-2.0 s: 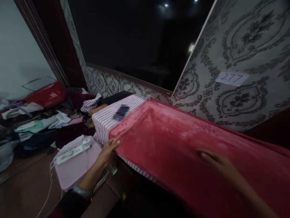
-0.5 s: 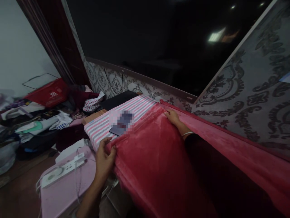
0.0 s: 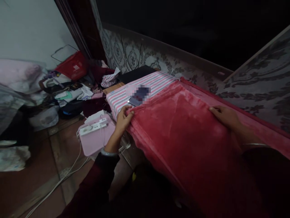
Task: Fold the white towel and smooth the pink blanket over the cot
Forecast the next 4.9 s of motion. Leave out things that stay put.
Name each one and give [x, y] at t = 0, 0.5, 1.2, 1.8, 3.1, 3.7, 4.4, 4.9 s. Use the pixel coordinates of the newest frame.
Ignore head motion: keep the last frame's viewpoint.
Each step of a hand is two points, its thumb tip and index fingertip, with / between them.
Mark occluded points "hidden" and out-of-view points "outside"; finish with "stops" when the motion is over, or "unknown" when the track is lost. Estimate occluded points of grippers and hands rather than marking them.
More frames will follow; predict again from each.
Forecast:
pink plush blanket: [222, 157] [241, 169] [276, 200] [282, 209] outside outside [277, 178] [270, 184]
left hand: [133, 112]/[132, 108] [136, 112]/[133, 110] [134, 110]/[131, 112] [129, 112]/[128, 112] [160, 112]/[163, 102] [186, 104]/[188, 98] [176, 84]/[171, 85] [175, 84]/[169, 82]

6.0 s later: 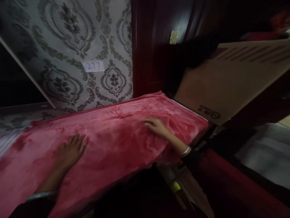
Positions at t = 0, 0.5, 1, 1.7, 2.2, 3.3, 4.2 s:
pink plush blanket: [106, 142] [105, 140] [108, 138] [124, 142] [118, 136] [109, 137] [99, 141]
right hand: [146, 125]/[141, 123] [186, 124]/[185, 120] [187, 123]/[188, 120] [195, 107]/[192, 110] [184, 95]/[185, 91] unknown

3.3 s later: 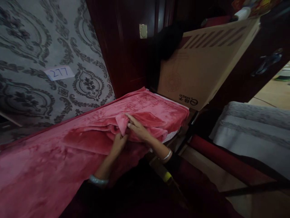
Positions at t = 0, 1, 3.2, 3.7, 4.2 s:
pink plush blanket: [82, 148] [72, 155] [82, 154] [83, 156] [84, 160]
left hand: [130, 134]/[128, 137] [120, 108]/[116, 105] [113, 166]/[113, 156] [129, 163]/[130, 154] [126, 162]/[132, 156]

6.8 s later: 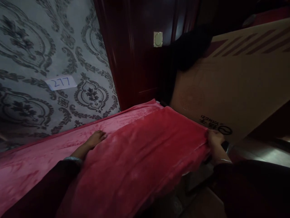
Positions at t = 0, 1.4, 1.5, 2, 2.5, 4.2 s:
pink plush blanket: [93, 173] [101, 159] [102, 159] [101, 156] [102, 156] [111, 146]
left hand: [107, 135]/[107, 135] [112, 130]/[111, 126] [129, 138]/[130, 130] [162, 163]/[168, 153] [162, 163]/[168, 153] [111, 127]/[109, 129]

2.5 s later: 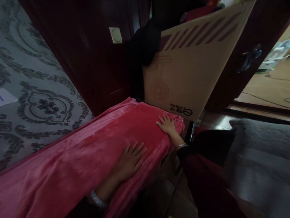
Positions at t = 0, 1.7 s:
pink plush blanket: [72, 179] [88, 162]
left hand: [142, 160]/[147, 148] [84, 140]/[83, 143]
right hand: [156, 122]/[158, 117] [142, 104]/[142, 103]

